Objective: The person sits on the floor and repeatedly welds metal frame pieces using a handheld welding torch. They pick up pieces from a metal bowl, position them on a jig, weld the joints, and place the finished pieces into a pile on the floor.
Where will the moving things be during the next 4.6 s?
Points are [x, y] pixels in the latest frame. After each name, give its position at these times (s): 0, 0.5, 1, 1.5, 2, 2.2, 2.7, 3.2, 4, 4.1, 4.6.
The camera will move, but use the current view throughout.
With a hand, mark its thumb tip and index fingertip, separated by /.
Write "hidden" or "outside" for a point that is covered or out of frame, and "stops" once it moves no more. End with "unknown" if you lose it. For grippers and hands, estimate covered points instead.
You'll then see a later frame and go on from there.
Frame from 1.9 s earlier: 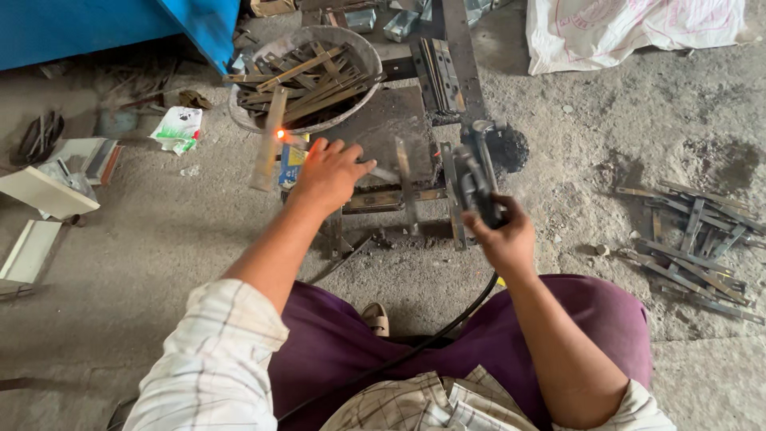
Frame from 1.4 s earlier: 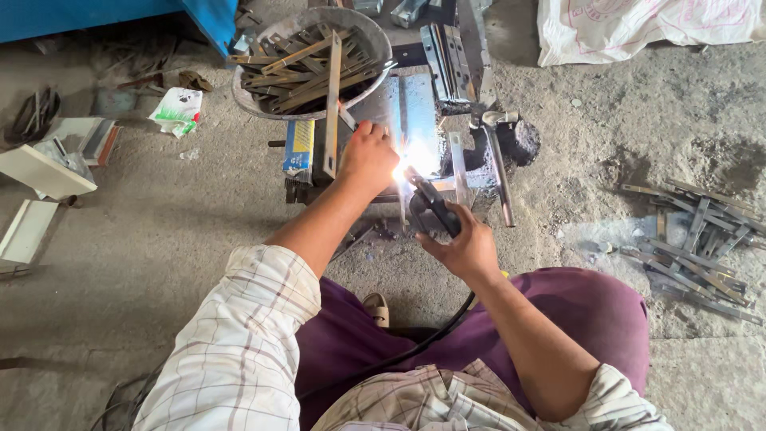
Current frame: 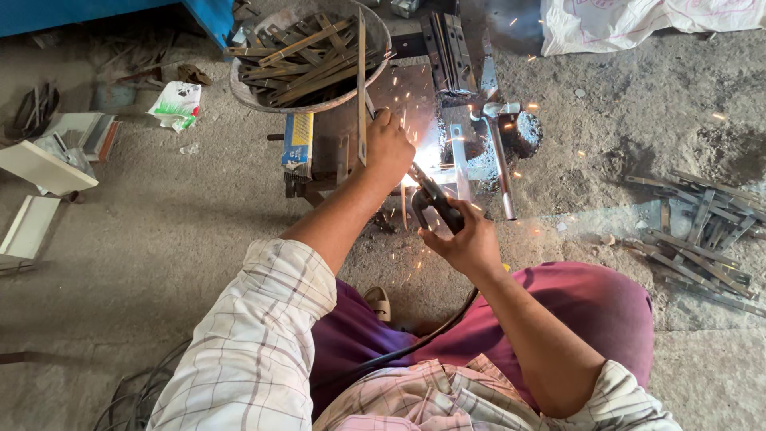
black welding torch with cable: [436, 201] [446, 198] [695, 253] [673, 398] [687, 360] stops
welded H-shaped metal frame: [383, 132] [379, 130] [354, 177] [739, 190] [684, 221] hidden hidden hidden hidden hidden hidden
flat metal strip with end holes: hidden hidden hidden hidden hidden hidden hidden hidden [408, 184] [416, 193] [348, 181]
flat metal strip with end holes: hidden hidden hidden hidden hidden hidden hidden hidden [443, 235] [449, 247] [484, 205]
left hand: [393, 153]/[392, 153] [397, 149]/[391, 146] [370, 183]/[380, 172] [702, 174]/[727, 148] [460, 259]/[458, 244] [462, 270]/[462, 252] [464, 279]/[467, 260] [457, 278]/[463, 264] [425, 210]/[440, 208] [425, 216]/[437, 218] [359, 214]/[343, 192]
right hand: [422, 234]/[451, 200] [433, 218]/[459, 187] [713, 265]/[676, 256] [690, 368]/[666, 387] [761, 296]/[750, 321] [618, 216]/[621, 231] [359, 137]/[369, 115] [361, 111]/[339, 81] [421, 210]/[425, 202] [430, 223]/[432, 212] [484, 220]/[485, 207]

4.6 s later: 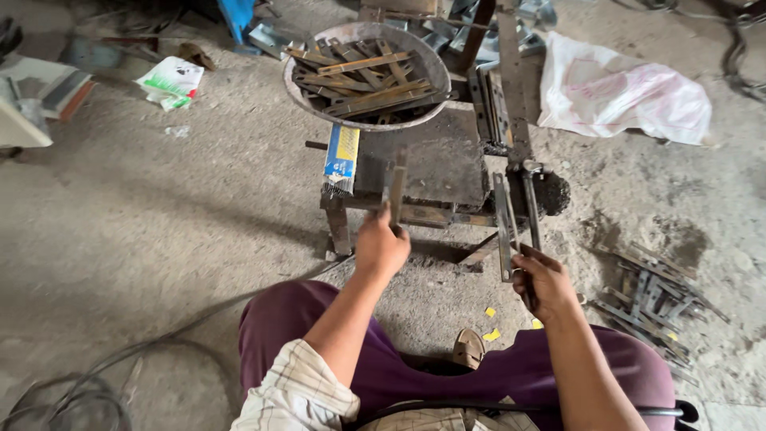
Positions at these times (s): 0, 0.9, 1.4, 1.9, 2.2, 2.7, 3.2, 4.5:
flat metal strip with end holes: [396, 194] [384, 205] [382, 209] [381, 205] [380, 206] [379, 207] [380, 212] [369, 203]
flat metal strip with end holes: [517, 242] [519, 242] [523, 235] [513, 229] [510, 225] [496, 216] [496, 213] [497, 220]
left hand: [401, 227]/[387, 202] [389, 232]/[375, 208] [382, 211]/[360, 197] [390, 227]/[373, 200] [388, 230]/[372, 202] [382, 221]/[360, 206] [377, 219]/[357, 203] [371, 194]/[359, 177]
right hand: [518, 256]/[515, 244] [519, 252]/[514, 239] [522, 246]/[515, 236] [510, 249]/[513, 240] [508, 246]/[513, 238] [489, 237]/[498, 226] [489, 235]/[499, 225] [484, 270]/[511, 287]

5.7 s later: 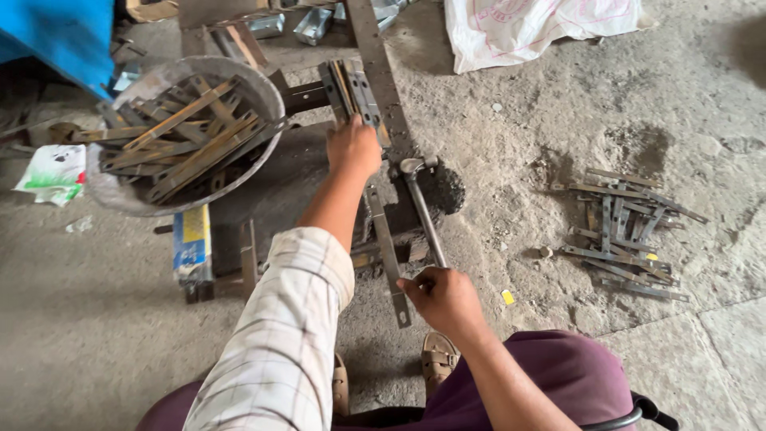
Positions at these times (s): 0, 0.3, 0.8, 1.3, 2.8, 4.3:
perforated metal crossbar: [347, 96] [345, 99] [340, 100] [412, 305] [325, 257] [333, 261]
left hand: [373, 144]/[367, 138] [375, 136]/[372, 134] [349, 120]/[344, 128] [344, 370]/[354, 354] [326, 262]/[333, 245] [312, 278]/[306, 241]
right hand: [401, 283]/[418, 293] [405, 279]/[418, 286] [420, 266]/[421, 266] [484, 236]/[452, 244] [484, 233]/[471, 251] [463, 269]/[482, 228]

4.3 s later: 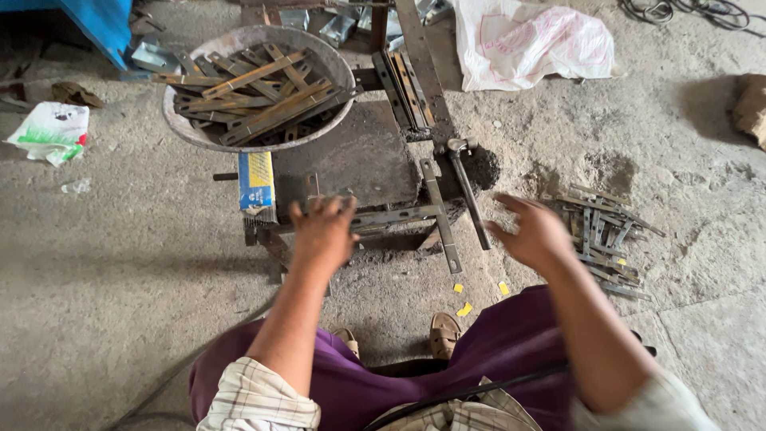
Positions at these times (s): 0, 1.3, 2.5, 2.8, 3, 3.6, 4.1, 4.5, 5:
black welding torch with cable: [646, 348] [497, 234] [471, 233] [465, 229] [466, 232] [463, 229] [475, 222] [439, 222] [312, 286]
perforated metal crossbar: [381, 218] [373, 206] [369, 201] [369, 202] [369, 203] [368, 202] [368, 201] [368, 208] [387, 217]
left hand: [356, 236]/[354, 200] [382, 242]/[376, 207] [384, 238]/[375, 198] [382, 241]/[374, 201] [383, 239]/[375, 200] [383, 241]/[374, 201] [382, 241]/[374, 200] [382, 244]/[378, 208] [369, 267]/[374, 234]
right hand: [492, 233]/[506, 203] [478, 249]/[497, 221] [452, 248]/[471, 219] [445, 249]/[468, 223] [447, 249]/[466, 221] [444, 251]/[466, 222] [459, 241]/[480, 215] [453, 247]/[452, 206] [338, 304]/[312, 268]

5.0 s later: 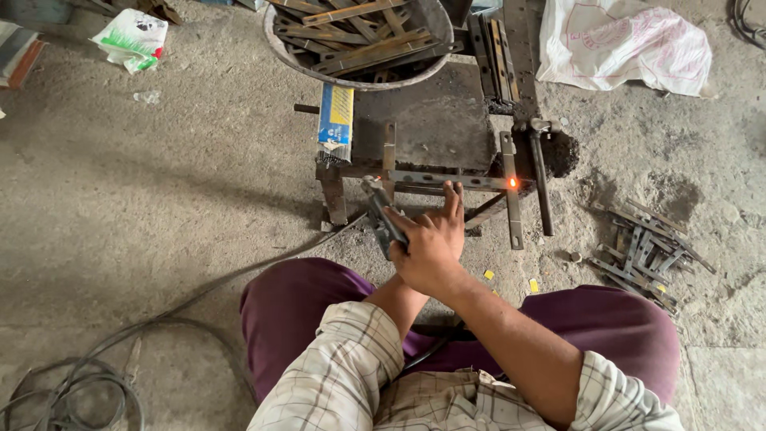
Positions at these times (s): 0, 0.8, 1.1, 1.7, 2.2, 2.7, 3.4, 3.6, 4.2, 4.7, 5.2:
black welding torch with cable: [385, 218] [396, 213] [396, 214] [399, 205] [401, 204] [528, 168] [520, 261] [528, 247] [542, 250] [550, 239] [532, 244]
thin welding electrode rod: hidden hidden hidden hidden hidden hidden hidden hidden [322, 154] [269, 254] [430, 271]
left hand: [420, 225]/[431, 195] [418, 226]/[431, 198] [419, 223]/[432, 195] [419, 223]/[431, 195] [415, 233]/[418, 206] [452, 219]/[458, 183] [315, 163]/[307, 165] [320, 162]/[309, 166] [318, 157]/[314, 158] [250, 305]/[235, 311] [427, 277]/[429, 267]
right hand: [400, 243]/[384, 204] [400, 232]/[396, 197] [405, 236]/[402, 200] [410, 228]/[407, 200] [412, 226]/[409, 199] [543, 188]/[520, 159] [520, 266]/[538, 243] [517, 255]/[541, 232] [525, 265]/[551, 240] [530, 257]/[541, 250] [522, 259]/[536, 238]

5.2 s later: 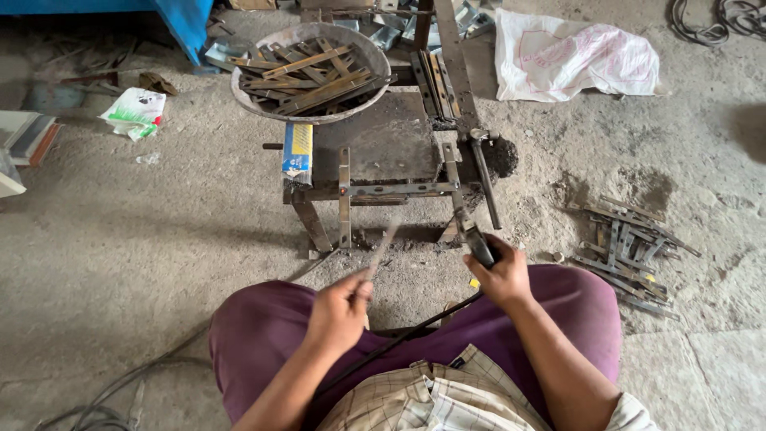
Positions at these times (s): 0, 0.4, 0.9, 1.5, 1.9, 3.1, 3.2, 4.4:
black welding torch with cable: [475, 242] [473, 244] [475, 244] [500, 236] [553, 248] [566, 240] [538, 242] [526, 247]
flat metal strip with end holes: [345, 196] [345, 196] [345, 196] [345, 196] [345, 196] [343, 106] [354, 103] [372, 98]
flat metal strip with end holes: [454, 188] [454, 188] [454, 188] [454, 188] [454, 188] [402, 185] stops
perforated metal crossbar: [400, 189] [400, 189] [400, 189] [400, 189] [392, 185] [369, 143] [373, 142] [379, 135]
thin welding electrode rod: [369, 273] [379, 279] [376, 278] [439, 165] [567, 180] [487, 182] [476, 182] [469, 193]
left hand: [366, 278]/[369, 271] [389, 279]/[396, 260] [396, 274]/[402, 261] [380, 159]/[378, 154] [418, 185]/[419, 163] [379, 148]/[380, 139] [382, 147]/[384, 138] [392, 146]/[389, 136]
right hand: [467, 256]/[480, 237] [464, 261]/[473, 244] [463, 264]/[468, 250] [511, 246]/[490, 228] [580, 230]/[554, 235] [538, 255]/[571, 229] [507, 269]/[556, 223] [497, 274]/[541, 228]

